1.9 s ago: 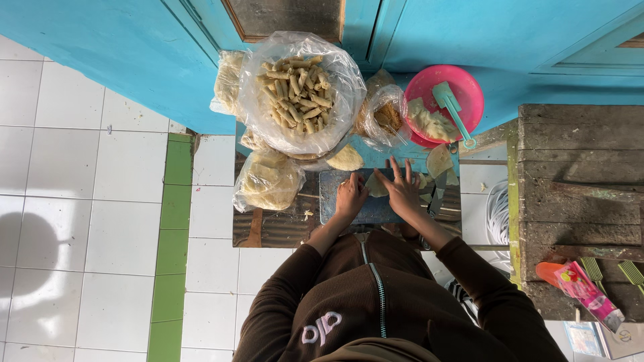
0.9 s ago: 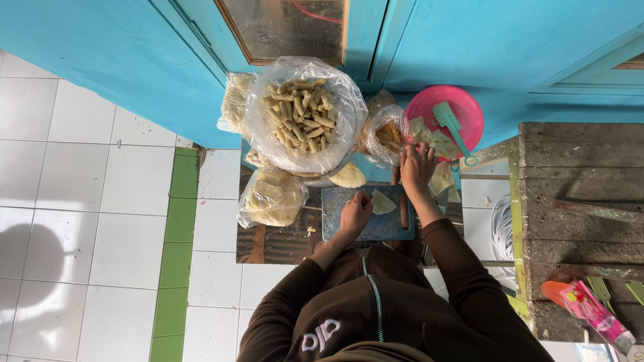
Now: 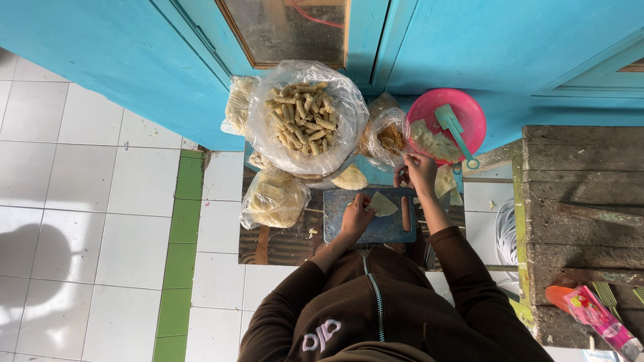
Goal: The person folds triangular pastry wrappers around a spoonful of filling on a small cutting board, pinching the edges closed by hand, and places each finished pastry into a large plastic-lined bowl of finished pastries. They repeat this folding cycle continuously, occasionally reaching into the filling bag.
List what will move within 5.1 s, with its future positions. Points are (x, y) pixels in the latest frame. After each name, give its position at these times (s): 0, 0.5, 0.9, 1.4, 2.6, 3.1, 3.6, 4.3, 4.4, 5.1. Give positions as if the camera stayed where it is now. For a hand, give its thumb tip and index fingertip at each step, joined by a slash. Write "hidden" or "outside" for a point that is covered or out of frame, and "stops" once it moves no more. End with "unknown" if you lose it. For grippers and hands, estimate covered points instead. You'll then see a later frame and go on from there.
small clear plastic spoon: (399, 149) (399, 182) (390, 204) (392, 197) hidden hidden hidden hidden hidden hidden
right hand: (403, 150)/(403, 151) (410, 185)/(407, 185) (404, 209)/(403, 203) (409, 204)/(409, 197) (382, 216)/(384, 203) (381, 200)/(384, 195) (383, 200)/(384, 198) (384, 202)/(385, 199) (385, 198)/(387, 197) (385, 199)/(381, 193)

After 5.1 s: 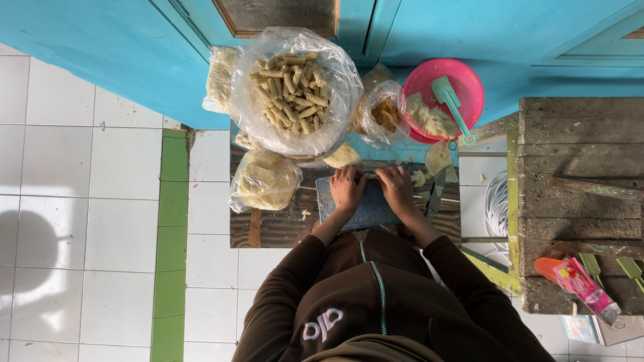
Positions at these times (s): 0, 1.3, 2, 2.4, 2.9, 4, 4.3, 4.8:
triangular pastry wrapper: (371, 176) (287, 51) stops
triangular pastry wrapper: hidden (343, 152) (359, 147) (371, 160) (399, 165) (375, 179) stops
left hand: (367, 174)/(359, 173) (335, 161)/(331, 152) (341, 159)/(331, 156) (366, 163)/(377, 156) (355, 166)/(364, 162) (374, 183)/(370, 182) (372, 183)/(368, 173) (365, 185)/(362, 173)
right hand: (378, 176)/(374, 170) (340, 161)/(341, 156) (370, 138)/(365, 136) (373, 167)/(370, 165) (413, 159)/(411, 158) (376, 182)/(382, 175) (377, 184)/(385, 178) (375, 188)/(385, 182)

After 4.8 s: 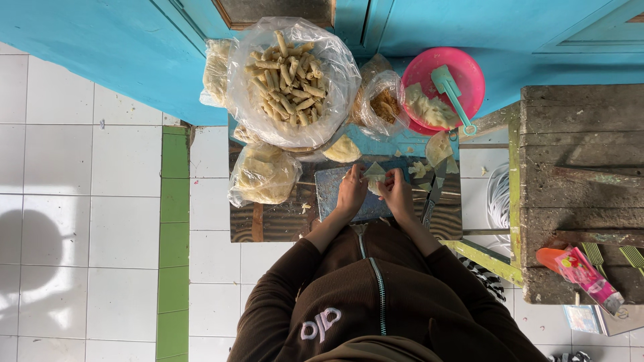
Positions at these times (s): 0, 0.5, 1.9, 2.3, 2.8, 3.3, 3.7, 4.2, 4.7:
right hand: (376, 182)/(386, 175) (397, 162)/(407, 157) (396, 175)/(379, 163) (397, 176)/(384, 165) (392, 182)/(372, 165) (396, 183)/(375, 163) (408, 151)/(402, 143) (405, 125)/(406, 118) (406, 126)/(406, 121)

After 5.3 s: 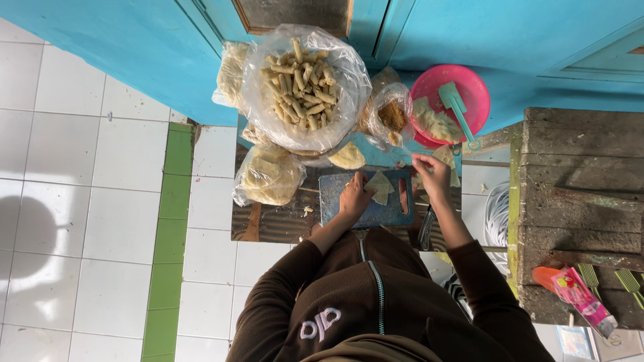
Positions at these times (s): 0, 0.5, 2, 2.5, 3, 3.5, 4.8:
small clear plastic spoon: (402, 147) (389, 193) hidden hidden hidden hidden hidden
left hand: (376, 190)/(364, 180) (371, 191)/(364, 179) (368, 199)/(369, 184) (370, 194)/(372, 191) (372, 185)/(368, 178) (374, 187)/(376, 184) (375, 184)/(370, 182)
right hand: (412, 159)/(413, 153) (405, 201)/(403, 195) (384, 187)/(390, 185) (389, 201)/(385, 190) (381, 188)/(388, 180) (385, 189)/(383, 184) (381, 185)/(381, 180)

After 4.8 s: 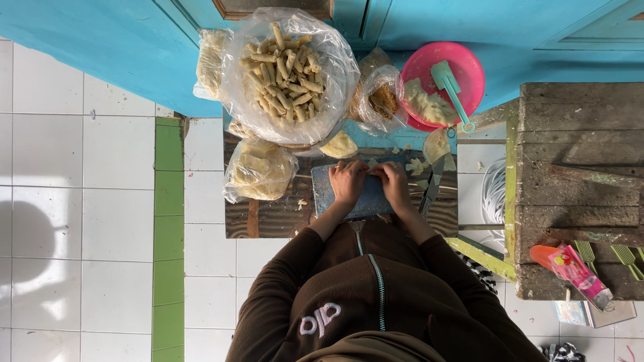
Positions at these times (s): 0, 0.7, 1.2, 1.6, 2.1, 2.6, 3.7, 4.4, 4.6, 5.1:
triangular pastry wrapper: (372, 168) (372, 168) (373, 168) (367, 163) (367, 166) (320, 82) (314, 84) stops
triangular pastry wrapper: hidden hidden hidden hidden hidden hidden (354, 130) (378, 169) stops
left hand: (370, 169)/(365, 168) (368, 168)/(365, 168) (368, 169)/(359, 168) (351, 173)/(344, 166) (366, 170)/(365, 167) (347, 162)/(339, 157) (348, 159)/(344, 140) (371, 167)/(361, 161) (372, 173)/(368, 167) (371, 182)/(368, 172)
right hand: (376, 170)/(376, 165) (377, 170)/(378, 166) (380, 167)/(380, 162) (381, 169)/(376, 158) (374, 173)/(375, 165) (355, 109)/(357, 99) (365, 117)/(362, 117) (404, 154)/(408, 141) (428, 119)/(434, 101) (421, 118)/(421, 103)

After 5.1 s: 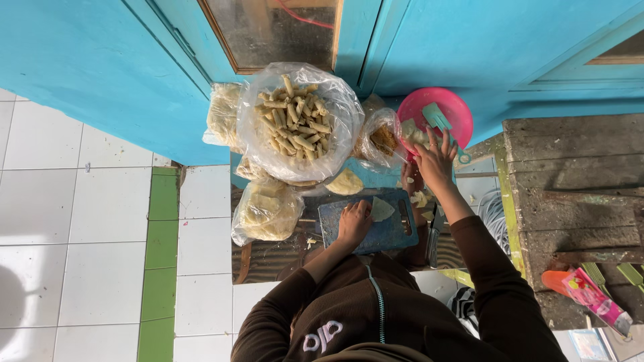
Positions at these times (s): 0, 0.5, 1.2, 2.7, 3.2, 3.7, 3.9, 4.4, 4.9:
small clear plastic spoon: hidden hidden hidden (392, 145) (395, 139) (394, 147) (394, 145) (396, 147) (393, 177)
left hand: (371, 219)/(368, 209) (365, 211)/(361, 199) (363, 217)/(357, 201) (363, 220)/(357, 206) (363, 221)/(359, 208) (363, 221)/(359, 208) (363, 220)/(359, 208) (364, 219)/(360, 206) (368, 221)/(357, 201)
right hand: (413, 156)/(413, 142) (386, 198)/(380, 191) (390, 212)/(378, 202) (394, 160)/(400, 151) (406, 146)/(403, 139) (404, 155)/(403, 147) (409, 154)/(407, 145) (408, 151)/(408, 146) (411, 187)/(408, 181)

